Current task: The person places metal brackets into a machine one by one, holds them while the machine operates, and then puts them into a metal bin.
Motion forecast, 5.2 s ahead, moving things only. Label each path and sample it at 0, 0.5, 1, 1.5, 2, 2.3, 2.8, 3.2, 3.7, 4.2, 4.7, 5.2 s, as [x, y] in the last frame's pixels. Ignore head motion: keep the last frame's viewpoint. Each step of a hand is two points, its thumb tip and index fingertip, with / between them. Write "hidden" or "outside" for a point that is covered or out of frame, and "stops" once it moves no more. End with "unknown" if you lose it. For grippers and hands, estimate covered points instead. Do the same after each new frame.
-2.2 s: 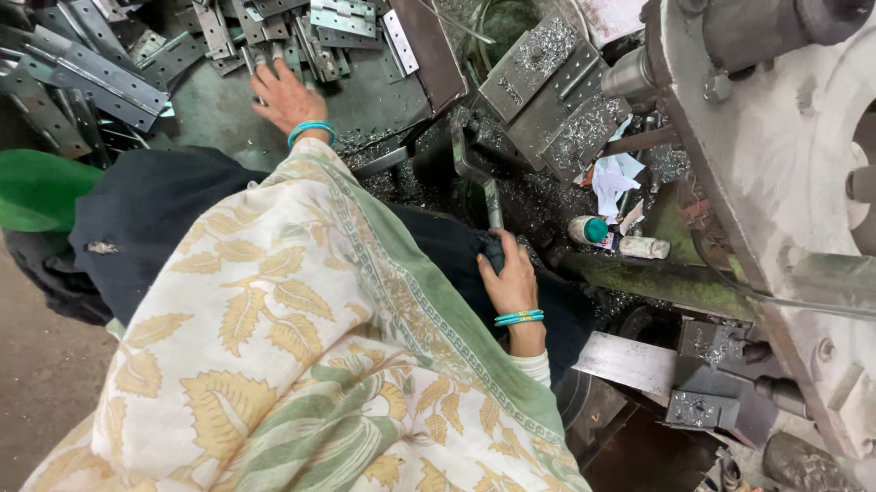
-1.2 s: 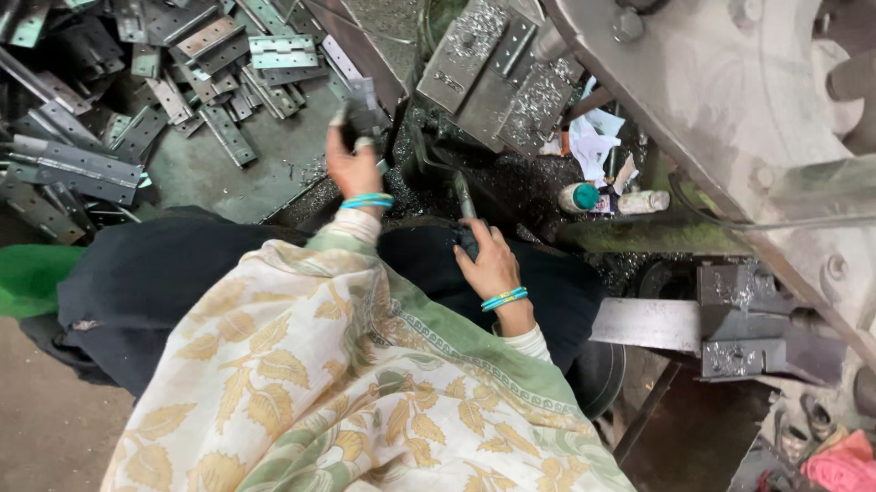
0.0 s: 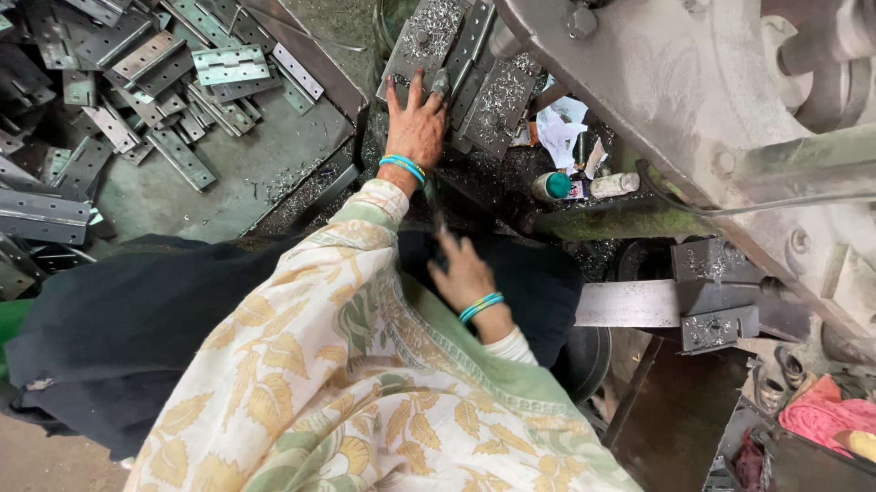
steel hinge bracket: [457, 90] [466, 72] [470, 62] [472, 63] [482, 50] [464, 88] [445, 119] [449, 140] [456, 108] [460, 96] [459, 90] [459, 83]
steel hinge bracket: [476, 33] [482, 17] [485, 9] hidden hidden hidden hidden hidden hidden hidden hidden hidden
left hand: [437, 124]/[442, 102] [443, 108]/[447, 91] [446, 93]/[449, 79] [452, 98]/[455, 85] [458, 91]/[465, 68] [436, 133]/[444, 108] [420, 148]/[427, 128] [419, 140]/[416, 125] [421, 123]/[420, 81] [439, 127]/[441, 111] [438, 121]/[439, 106] [439, 118]/[442, 102]
right hand: [432, 270]/[440, 238] [437, 257]/[442, 229] [438, 255]/[447, 228] [435, 266]/[440, 235] [429, 278]/[434, 246] [434, 253]/[441, 226] [432, 259]/[440, 220] [469, 169]/[486, 143] [452, 150]/[451, 128] [439, 255]/[456, 217] [430, 265]/[439, 226] [423, 275]/[425, 242]

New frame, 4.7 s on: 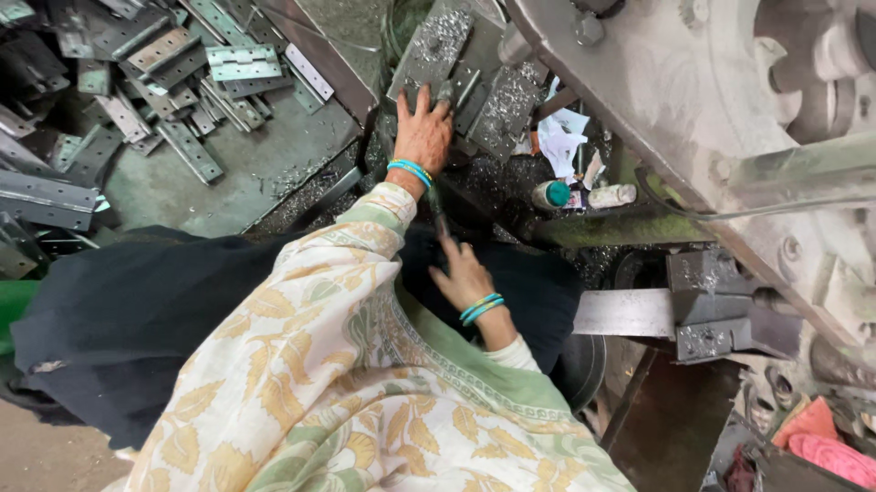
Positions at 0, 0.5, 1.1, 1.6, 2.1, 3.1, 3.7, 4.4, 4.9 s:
steel hinge bracket: [467, 96] [467, 89] [475, 78] [476, 65] [482, 49] [471, 50] stops
steel hinge bracket: [190, 152] [190, 152] [190, 152] [190, 152] [190, 152] [153, 135] [215, 145] [447, 112] [453, 111]
bent metal lever with black grip: [445, 239] [435, 250] [436, 251] [430, 251] [429, 246] [438, 221] [439, 216] [441, 216] [447, 217]
left hand: [445, 125]/[446, 110] [446, 122]/[449, 106] [447, 107]/[454, 86] [453, 92]/[459, 72] [459, 90]/[460, 74] [203, 161]/[153, 141] [223, 156]/[178, 146] [432, 135]/[423, 99] [435, 141]/[441, 121]
right hand: [433, 266]/[444, 228] [425, 276]/[428, 244] [424, 278]/[428, 244] [423, 276]/[427, 248] [419, 268]/[427, 242] [429, 243]/[433, 219] [429, 238]/[433, 215] [433, 243]/[441, 218] [440, 235]/[446, 210]

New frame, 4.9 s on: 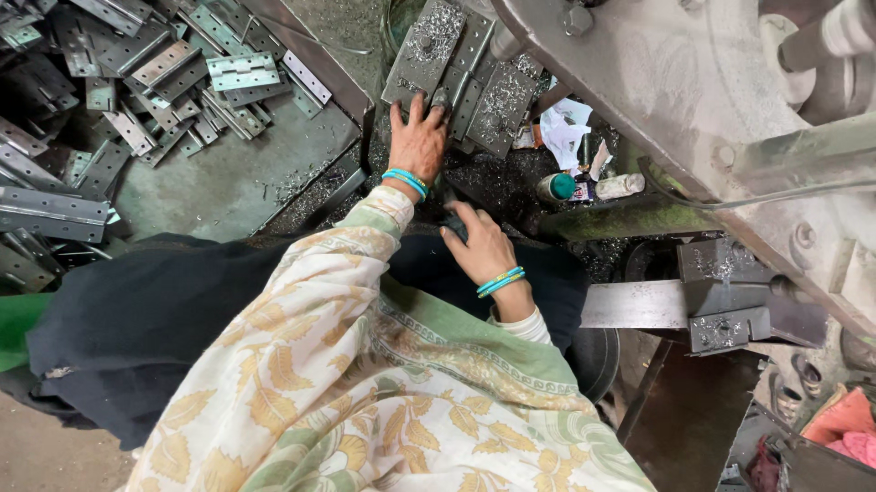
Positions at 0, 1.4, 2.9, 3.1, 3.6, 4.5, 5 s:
steel hinge bracket: [475, 42] [486, 15] hidden hidden hidden hidden hidden
steel hinge bracket: [456, 107] [464, 74] [480, 41] [487, 41] [457, 107] [463, 130] [460, 86]
bent metal lever with black grip: [452, 213] [447, 233] [442, 234] [438, 238] [447, 217] [454, 221] [454, 221]
left hand: [439, 137]/[445, 117] [446, 110]/[451, 94] [460, 77]/[464, 59] [460, 79]/[465, 62] [431, 150]/[434, 129] [425, 126]/[423, 112] [439, 126]/[436, 102]
right hand: [445, 231]/[450, 206] [436, 262]/[441, 223] [429, 259]/[437, 228] [425, 270]/[432, 238] [434, 249]/[444, 217] [483, 148]/[493, 132] [455, 137]/[455, 108]

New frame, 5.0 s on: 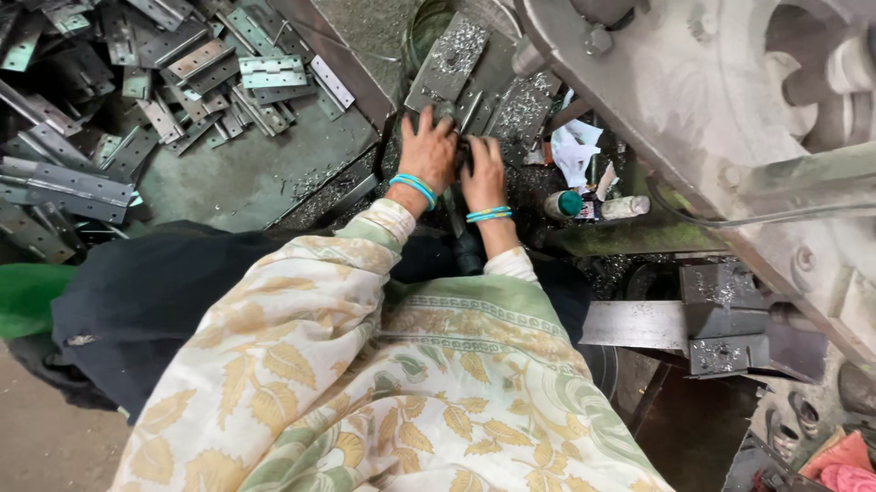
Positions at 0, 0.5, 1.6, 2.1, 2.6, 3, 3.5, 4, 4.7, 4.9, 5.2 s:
steel hinge bracket: [474, 116] [472, 112] hidden hidden hidden [493, 100] [503, 91] [504, 87] [504, 82] [503, 74] [503, 74]
bent metal lever with black grip: [463, 238] [451, 242] [463, 244] [464, 225] [473, 208] [469, 217] [477, 218] [456, 253] [455, 254] [465, 245] [484, 221]
right hand: [466, 163]/[467, 136] [442, 278]/[448, 244] [452, 273]/[459, 240] [458, 252]/[468, 220] [470, 244]/[481, 211] [462, 250]/[473, 220] [468, 249]/[476, 221] [446, 287]/[449, 252] [446, 289]/[448, 255] [456, 277]/[465, 242] [475, 246]/[484, 214]

